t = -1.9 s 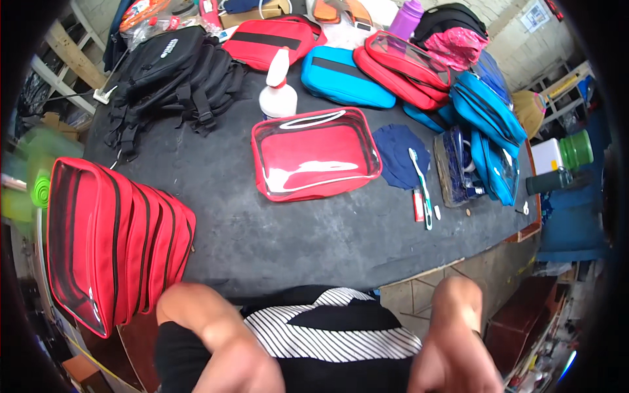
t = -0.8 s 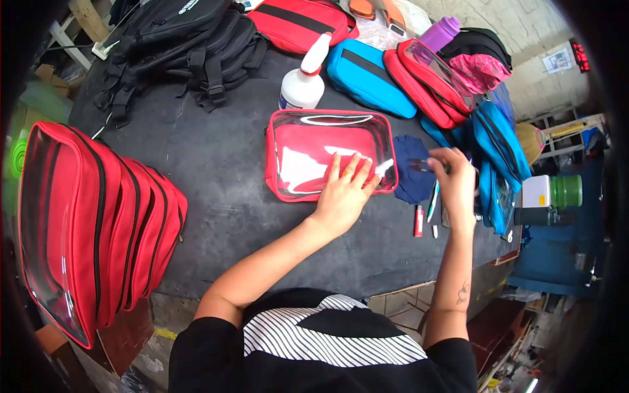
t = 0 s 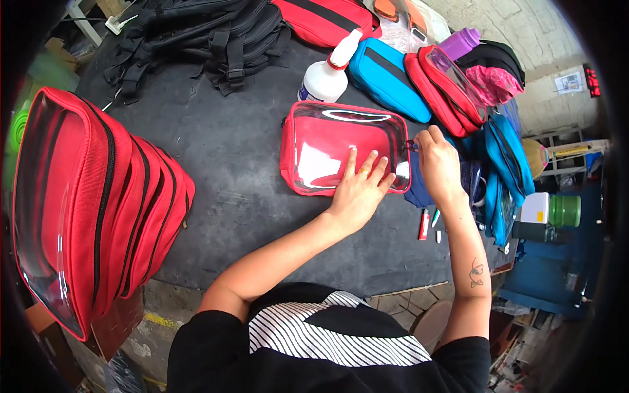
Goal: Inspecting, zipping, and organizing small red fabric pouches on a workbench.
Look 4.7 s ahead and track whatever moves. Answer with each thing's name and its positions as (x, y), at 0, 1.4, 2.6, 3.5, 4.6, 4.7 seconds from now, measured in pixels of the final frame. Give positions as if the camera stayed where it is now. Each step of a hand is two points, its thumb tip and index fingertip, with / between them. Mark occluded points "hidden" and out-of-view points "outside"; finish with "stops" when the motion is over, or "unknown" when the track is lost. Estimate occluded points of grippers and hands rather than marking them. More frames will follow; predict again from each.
red pouch with clear window: (345, 148) (351, 139) (367, 147) (385, 180) (345, 148) (323, 126)
teal thread snips: (412, 144) (425, 199) stops
left hand: (377, 190)/(390, 174) (290, 184)/(283, 135) (314, 149)/(297, 84) (397, 232)/(381, 117) (269, 135)/(242, 106) (188, 182)/(138, 91)
right hand: (417, 141)/(420, 142) (379, 182)/(408, 151) (426, 169)/(421, 140) (396, 169)/(388, 150) (436, 168)/(416, 148) (438, 169)/(418, 149)

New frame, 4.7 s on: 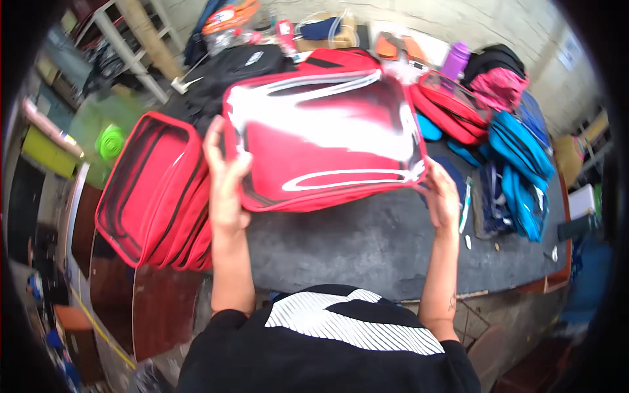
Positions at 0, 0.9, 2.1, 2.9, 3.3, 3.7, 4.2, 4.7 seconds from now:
red pouch with clear window: (324, 140) (135, 172) (154, 179) (145, 223) (146, 242) (128, 311) (88, 316) (101, 216)
stack of red pouches: (157, 195) (157, 195) (188, 207) (186, 242) (186, 257) (170, 305) (124, 311) (115, 232)
left hand: (245, 159)/(220, 121) (77, 234)/(75, 215) (104, 263)/(107, 243) (157, 303)/(163, 291) (176, 316)/(180, 299) (175, 359)/(177, 346) (140, 365)/(137, 352) (149, 283)/(152, 279)
right hand: (436, 166)/(421, 156) (261, 218)/(251, 196) (237, 167)/(238, 147) (207, 221)/(209, 202) (189, 234)/(191, 216) (171, 283)/(169, 266) (114, 274)/(122, 260) (227, 281)/(220, 274)

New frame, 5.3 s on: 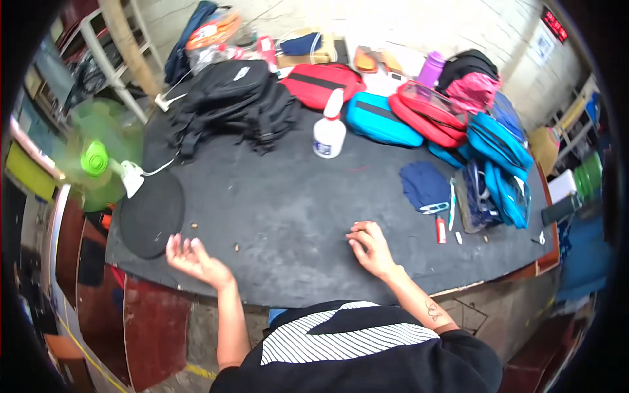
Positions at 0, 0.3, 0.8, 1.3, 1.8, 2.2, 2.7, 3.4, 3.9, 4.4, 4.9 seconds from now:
red pouch with clear window and black strap: (432, 108) (432, 108) (433, 103) (428, 108) (417, 72) (365, 207) (381, 204) (385, 202) (396, 197) (381, 199) (372, 183)
left hand: (193, 240)/(172, 238) (388, 151)/(386, 141) (418, 81)/(415, 83) (423, 105)/(415, 103) (363, 56)/(370, 47) (352, 183)/(371, 177) (336, 183)/(337, 180) (345, 177)/(357, 181) (388, 213)/(388, 183) (375, 210)/(370, 188) (388, 221)/(374, 184)
right hand: (352, 243)/(351, 239) (411, 232)/(413, 226) (405, 234)/(407, 230) (403, 234)/(405, 229) (408, 230)/(410, 226) (398, 217)/(405, 199) (423, 203)/(418, 196) (424, 201)/(428, 193) (421, 196)/(425, 189) (395, 182)/(389, 179) (344, 219)/(329, 212)

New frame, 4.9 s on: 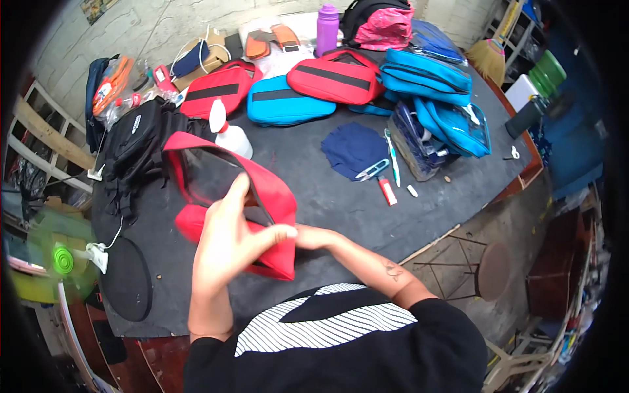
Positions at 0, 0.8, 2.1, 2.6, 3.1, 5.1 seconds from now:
red pouch with clear window and black strap: (239, 206) (261, 206) (266, 214) (264, 218) (268, 216) (291, 161)
teal thread snips: (372, 170) (349, 157) (316, 159) (327, 173) (304, 164) hidden
left hand: (287, 228)/(259, 194) (287, 161)/(272, 161) (290, 166)/(290, 157) (285, 170)/(284, 161) (287, 167)/(283, 160) (303, 165)/(308, 138)
right hand: (270, 225)/(258, 220) (350, 163)/(346, 155) (304, 159)/(313, 163) (322, 150)/(319, 152) (310, 166)/(306, 158) (348, 115)/(354, 98)

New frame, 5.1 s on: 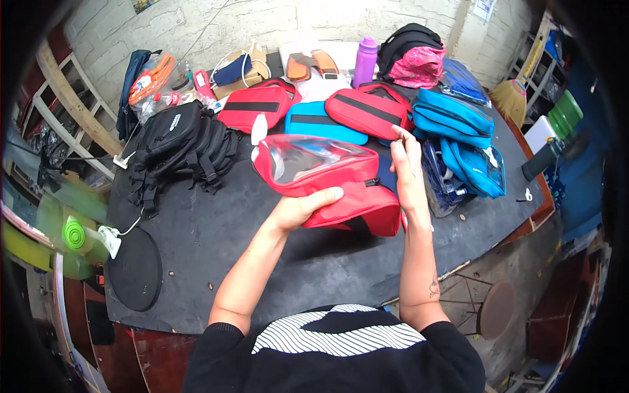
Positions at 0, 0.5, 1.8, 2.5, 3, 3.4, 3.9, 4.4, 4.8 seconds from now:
red pouch with clear window and black strap: (329, 185) (302, 181) (329, 196) (335, 189) (329, 179) (318, 191) (319, 196) (326, 194) (336, 195)
left hand: (341, 190)/(346, 165) (339, 191)/(340, 158) (356, 255)/(365, 218) (352, 198)/(359, 189) (329, 173)/(326, 170) (333, 196)/(332, 186) (320, 205)/(317, 204) (324, 231)/(322, 218) (305, 189)/(302, 162)
right hand: (384, 149)/(390, 134) (365, 164)/(372, 138) (365, 175)/(371, 177) (370, 211)/(362, 196) (364, 210)/(380, 186) (345, 214)/(344, 205) (350, 199)/(373, 193) (389, 180)/(384, 158) (379, 182)/(386, 150)

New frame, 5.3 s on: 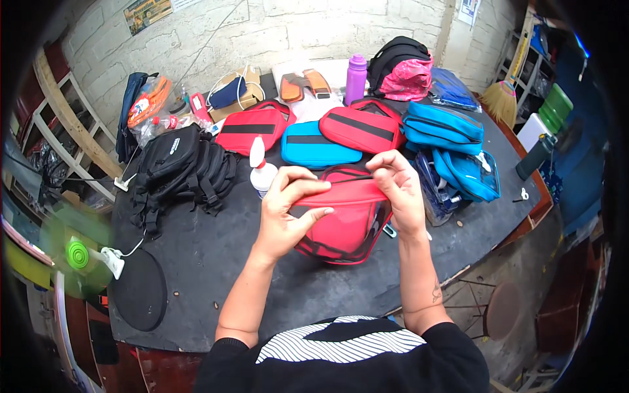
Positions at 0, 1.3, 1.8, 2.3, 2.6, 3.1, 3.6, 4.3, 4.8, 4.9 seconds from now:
red pouch with clear window and black strap: (339, 214) (342, 185) (351, 204) (342, 198) (336, 208) (323, 183) stops
teal thread snips: (390, 231) (390, 231) (390, 231) (390, 231) (390, 231) (388, 213) (350, 173) (345, 178) (340, 180) (332, 186)
left hand: (327, 212)/(322, 184) (303, 169)/(311, 169) (320, 184)/(329, 183) (304, 171)/(322, 179) (309, 179)/(322, 180) (291, 164)/(297, 155) (305, 168)/(309, 156) stops
right hand: (372, 177)/(372, 168) (384, 150)/(360, 160) (385, 158)/(365, 165) (381, 159)/(365, 163) (368, 155)/(355, 167) (394, 220)/(395, 213) (370, 186)/(361, 165) (367, 194)/(359, 169) (362, 196)/(355, 170) (358, 201)/(349, 177)

